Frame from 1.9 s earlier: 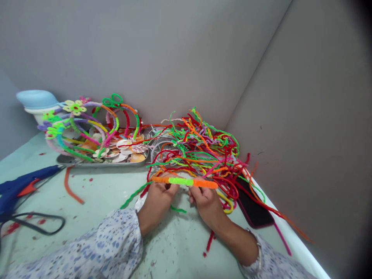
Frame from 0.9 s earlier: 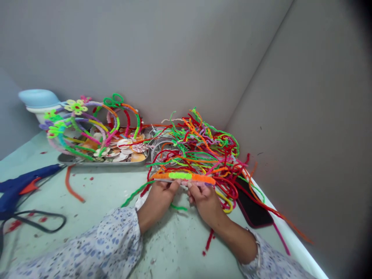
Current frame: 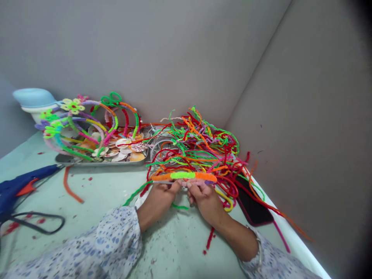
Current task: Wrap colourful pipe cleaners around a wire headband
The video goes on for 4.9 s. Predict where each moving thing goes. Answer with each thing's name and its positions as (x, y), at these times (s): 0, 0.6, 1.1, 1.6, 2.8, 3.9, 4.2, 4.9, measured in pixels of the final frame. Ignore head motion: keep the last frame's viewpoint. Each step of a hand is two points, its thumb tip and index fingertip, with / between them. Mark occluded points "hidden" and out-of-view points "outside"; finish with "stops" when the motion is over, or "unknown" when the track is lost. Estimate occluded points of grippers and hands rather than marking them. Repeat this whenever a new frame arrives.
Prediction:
wire headband wrapped in orange, lime, purple and pink pipe cleaners: (195, 176) (193, 172) (196, 167) (192, 161) (193, 170) (194, 171) (193, 157) (195, 145)
left hand: (181, 182)/(185, 190) (180, 180)/(179, 191) (181, 177)/(180, 191) (181, 177)/(178, 188) (181, 181)/(180, 191) (185, 182)/(182, 191) (181, 181)/(179, 188) (188, 184)/(185, 182)
right hand: (189, 184)/(190, 197) (189, 185)/(187, 193) (189, 183)/(187, 191) (191, 178)/(188, 193) (188, 182)/(186, 189) (188, 182)/(189, 193) (188, 181)/(186, 184) (193, 176)/(191, 185)

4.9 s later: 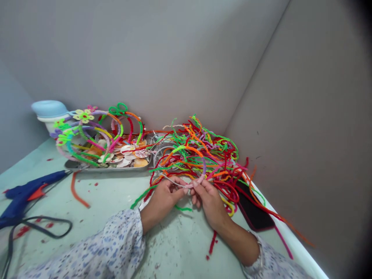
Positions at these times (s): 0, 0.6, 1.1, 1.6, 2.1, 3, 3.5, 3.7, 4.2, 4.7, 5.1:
wire headband wrapped in orange, lime, purple and pink pipe cleaners: (196, 152) (197, 152) (197, 153) (186, 163) (187, 161) (185, 162) (181, 172) (179, 173) (172, 186) (171, 195) (164, 187)
left hand: (190, 189)/(188, 187) (191, 188)/(186, 189) (193, 193)/(191, 189) (166, 162)/(174, 169) (167, 166)/(173, 172) (168, 171)/(174, 175) (172, 170)/(176, 176) (172, 170)/(174, 178) (180, 179)/(180, 190) (182, 185)/(180, 194) (178, 173)/(179, 185)
right hand: (195, 181)/(193, 190) (194, 183)/(192, 191) (197, 181)/(194, 187) (200, 183)/(200, 191) (203, 179)/(201, 184) (204, 177)/(202, 179) (202, 178)/(198, 183) (200, 180)/(197, 186) (194, 183)/(191, 190) (190, 189)/(186, 186) (194, 185)/(192, 190)

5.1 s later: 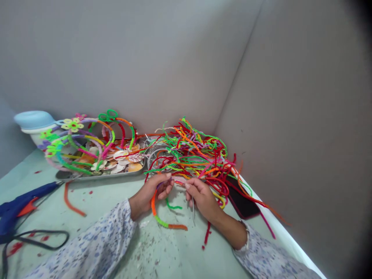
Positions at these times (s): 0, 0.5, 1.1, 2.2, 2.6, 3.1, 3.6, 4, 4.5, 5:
wire headband wrapped in orange, lime, purple and pink pipe cleaners: (159, 188) (156, 183) (157, 184) (149, 184) (147, 181) (146, 183) (148, 191) stops
lime-yellow pipe cleaner: hidden hidden hidden hidden hidden hidden hidden hidden (197, 147) (212, 139)
left hand: (171, 174)/(173, 185) (167, 172)/(167, 180) (169, 172)/(170, 180) (179, 181)/(179, 183) (180, 184)/(179, 181) (180, 183)/(179, 183) (185, 193)/(183, 194) (184, 194)/(182, 193) (184, 197)/(186, 189) (184, 194)/(182, 193)
right hand: (187, 184)/(185, 189) (188, 183)/(186, 192) (189, 182)/(187, 181) (180, 191)/(181, 197) (178, 192)/(179, 199) (179, 191)/(177, 198) (193, 171)/(190, 176) (177, 172)/(175, 171) (197, 144)/(193, 152) (226, 128)/(218, 133)

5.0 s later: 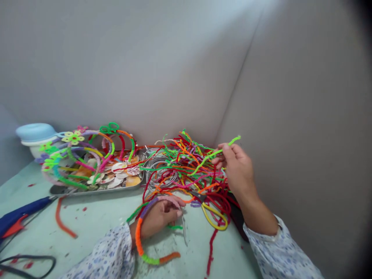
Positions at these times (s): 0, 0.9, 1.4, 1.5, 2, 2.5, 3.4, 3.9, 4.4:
wire headband wrapped in orange, lime, purple and pink pipe cleaners: (148, 207) (148, 204) (147, 205) (148, 204) (147, 200) (146, 191) (145, 186) stops
lime-yellow pipe cleaner: (213, 154) (194, 156) stops
green pipe cleaner: hidden hidden (215, 146) (221, 144) (237, 141) (249, 138) (201, 183) (227, 162) (227, 159)
left hand: (184, 212)/(182, 211) (184, 210)/(180, 208) (181, 207)/(182, 205) (181, 206)/(182, 206) (179, 202)/(181, 204) (178, 201)/(179, 206) (177, 199)/(176, 205) stops
right hand: (226, 144)/(219, 148) (213, 147)/(212, 143) (213, 145)/(213, 146) (217, 142)/(218, 145) (237, 132)/(230, 132) (253, 130)/(245, 130) (203, 170)/(197, 171) (235, 153)/(231, 152) (226, 161)/(227, 165)

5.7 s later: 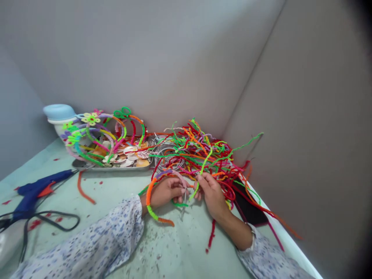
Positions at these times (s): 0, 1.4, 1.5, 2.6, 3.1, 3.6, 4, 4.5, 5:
wire headband wrapped in orange, lime, purple and pink pipe cleaners: (162, 174) (162, 186) (161, 186) (163, 191) (162, 191) (162, 192) (158, 190) (155, 186) (156, 186)
lime-yellow pipe cleaner: (203, 166) (215, 168) (216, 168) (212, 171) (212, 172) (212, 172) (206, 196) (205, 209) (209, 207)
left hand: (189, 190)/(190, 189) (188, 188)/(188, 193) (186, 186)/(187, 191) (188, 200)/(186, 207) (190, 194)/(188, 198) (191, 191)/(191, 198) (186, 183)/(188, 184) (182, 178)/(182, 182) (182, 177)/(183, 177)
right hand: (200, 175)/(199, 182) (209, 172)/(205, 173) (211, 171)/(207, 173) (213, 168)/(207, 172) (217, 167)/(209, 169) (217, 166)/(210, 168) (198, 185)/(197, 195) (199, 207)/(202, 219) (191, 197)/(193, 208)

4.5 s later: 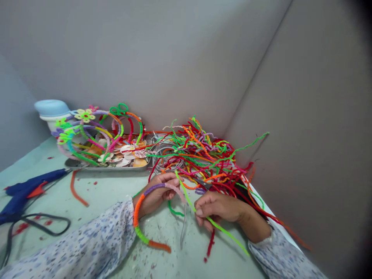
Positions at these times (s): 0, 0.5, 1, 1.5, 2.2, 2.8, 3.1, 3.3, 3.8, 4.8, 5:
lime-yellow pipe cleaner: (205, 215) (209, 214) (214, 212) (212, 214) (213, 212) (213, 213) (213, 212) (211, 213) (211, 214) (205, 217) (219, 206)
right hand: (198, 213)/(201, 226) (190, 202)/(191, 213) (195, 201)/(199, 215) (194, 199)/(196, 217) (197, 198)/(199, 216) (196, 196)/(197, 213) (196, 197)/(198, 213) (196, 197)/(196, 213) (194, 200)/(195, 215) (186, 199)/(182, 182) (193, 186)/(188, 182)

